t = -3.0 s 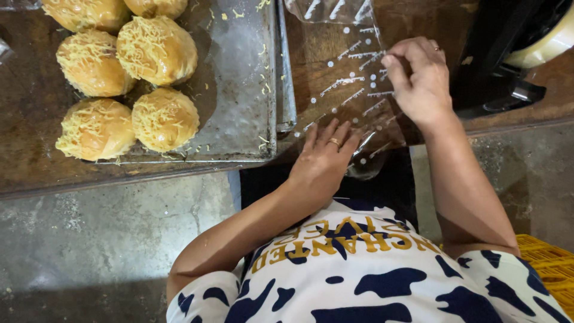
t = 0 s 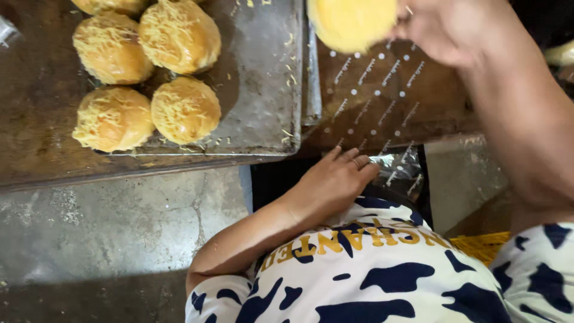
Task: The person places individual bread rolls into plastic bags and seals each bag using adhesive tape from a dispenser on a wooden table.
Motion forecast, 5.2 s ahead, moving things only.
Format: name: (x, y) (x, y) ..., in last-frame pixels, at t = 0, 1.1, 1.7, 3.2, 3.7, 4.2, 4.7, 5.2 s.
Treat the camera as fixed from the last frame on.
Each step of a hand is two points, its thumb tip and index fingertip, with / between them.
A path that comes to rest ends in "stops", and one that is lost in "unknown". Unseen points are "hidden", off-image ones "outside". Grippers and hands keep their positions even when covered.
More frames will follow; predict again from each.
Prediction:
filled bread roll: (353, 18) (380, 95) (384, 87) (383, 108) (382, 110) (380, 113) (380, 112) (386, 119)
clear printed plastic wrapper: (375, 112) (382, 90) (381, 85) (381, 101) (381, 103) (380, 103) (381, 109) (384, 117)
left hand: (360, 182)/(375, 165) (390, 75)/(371, 62) (378, 107)/(392, 69) (379, 114)/(391, 80) (380, 116)/(391, 81) (365, 126)/(395, 88) (367, 118)/(383, 94) (374, 112)/(392, 75)
right hand: (400, 10)/(390, 3) (404, 83)/(414, 75) (403, 56)/(405, 53) (387, 61)/(389, 52) (391, 62)/(392, 52) (400, 62)/(389, 56) (403, 81)/(392, 70) (385, 131)/(397, 95)

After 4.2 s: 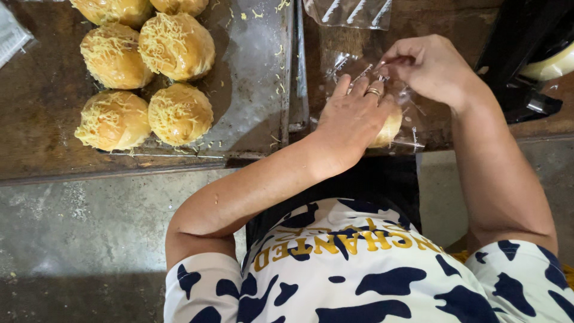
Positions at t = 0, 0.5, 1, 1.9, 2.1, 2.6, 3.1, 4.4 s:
clear printed plastic wrapper: (373, 109) (373, 115) (376, 122) (370, 113) stops
piece of clear tape: hidden hidden hidden hidden hidden hidden (397, 161) (387, 139)
left hand: (359, 131)/(387, 94) (361, 124)/(375, 100) (366, 117)/(382, 81) (361, 143)/(366, 115) (358, 143)/(366, 120) (355, 143)/(366, 126) (352, 145)/(369, 127) (366, 146)/(371, 124)
right hand: (393, 70)/(382, 64) (395, 88)/(384, 77) (378, 136)/(389, 101) (521, 100)/(532, 85) (548, 89)/(526, 98) (528, 122)/(523, 124) (413, 141)/(404, 152) (381, 144)/(402, 148)

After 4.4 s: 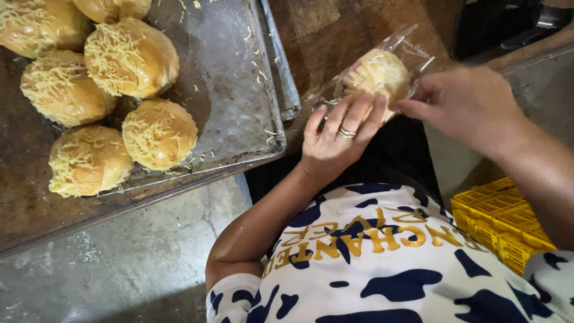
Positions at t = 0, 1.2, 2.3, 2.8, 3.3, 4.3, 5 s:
filled bread roll: (375, 84) (374, 77) (365, 82) (365, 93) (362, 97) (372, 90) (371, 99)
clear printed plastic wrapper: (377, 80) (376, 69) (366, 77) (367, 89) (364, 97) (374, 90) (373, 100)
left hand: (381, 117)/(384, 94) (351, 110)/(352, 72) (370, 92)/(358, 67) (369, 95)/(367, 65) (365, 100)/(367, 87) (375, 122)/(374, 113) (379, 131)/(379, 122)
right hand: (397, 108)/(420, 106) (388, 105)/(408, 72) (382, 90)/(388, 87) (379, 93)/(379, 65) (370, 114)/(378, 85) (555, 31)/(556, 32) (484, 77)/(473, 84)

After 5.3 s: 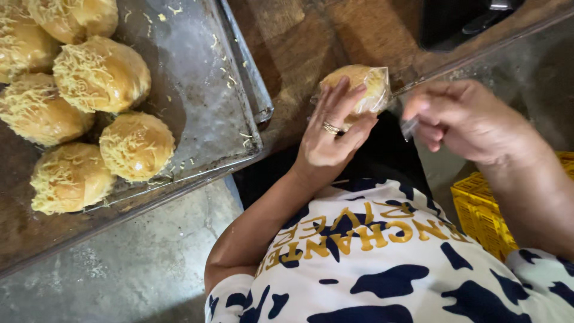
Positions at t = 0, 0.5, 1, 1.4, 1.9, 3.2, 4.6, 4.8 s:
filled bread roll: (356, 92) (354, 89) (356, 87) (349, 81) (342, 83) (344, 95) (342, 86) (340, 87)
clear printed plastic wrapper: (358, 92) (356, 88) (357, 89) (350, 83) (343, 84) (352, 90) (344, 77) (343, 78)
piece of clear tape: (408, 128) (382, 112) hidden hidden hidden hidden hidden hidden
left hand: (371, 124)/(370, 117) (372, 127)/(368, 115) (380, 129)/(351, 101) (356, 108)/(342, 87) (337, 101)/(328, 85) (344, 125)/(315, 74) (340, 119)/(315, 80) (341, 117)/(309, 82)
right hand: (421, 102)/(415, 113) (378, 108)/(396, 104) (377, 105)/(388, 92) (370, 99)/(386, 85) (363, 105)/(378, 66) (369, 50)/(376, 33) (345, 119)/(377, 62) (340, 126)/(359, 102)

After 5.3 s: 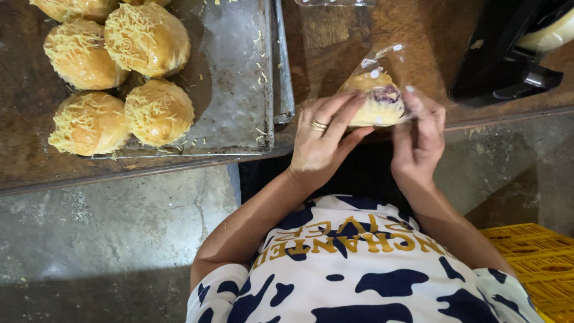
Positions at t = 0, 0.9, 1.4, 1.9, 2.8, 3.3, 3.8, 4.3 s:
filled bread roll: (374, 100) (363, 108) (362, 115) (357, 118) (363, 122) (363, 118) (365, 118) (381, 109)
clear printed plastic wrapper: (377, 92) (364, 102) (364, 111) (359, 117) (365, 122) (365, 118) (367, 118) (382, 109)
left hand: (367, 133)/(361, 100) (361, 130)/(363, 117) (367, 125)/(357, 80) (357, 116)/(356, 108) (366, 126)/(363, 113) (367, 127)/(365, 115) (367, 147)/(369, 130) (375, 132)/(375, 122)
right hand: (400, 121)/(406, 101) (376, 121)/(381, 108) (373, 120)/(374, 80) (365, 118)/(370, 105) (376, 124)/(380, 113) (370, 141)/(375, 115) (373, 136)/(380, 125) (569, 76)/(572, 64)

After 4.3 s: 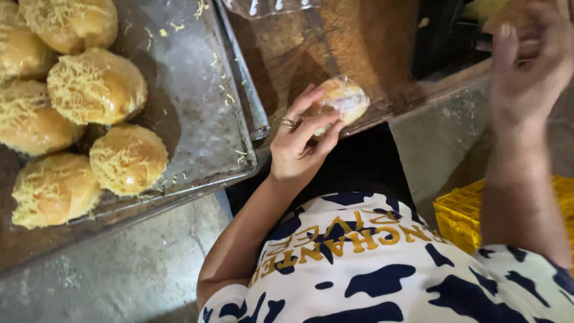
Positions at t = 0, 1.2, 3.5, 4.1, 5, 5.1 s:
clear printed plastic wrapper: (271, 7) (271, 7) (271, 7) outside outside outside
left hand: (340, 127)/(337, 118) (348, 134)/(356, 122) (290, 4)/outside outside outside outside
right hand: (506, 32)/(506, 19) (366, 105)/(371, 114) unknown

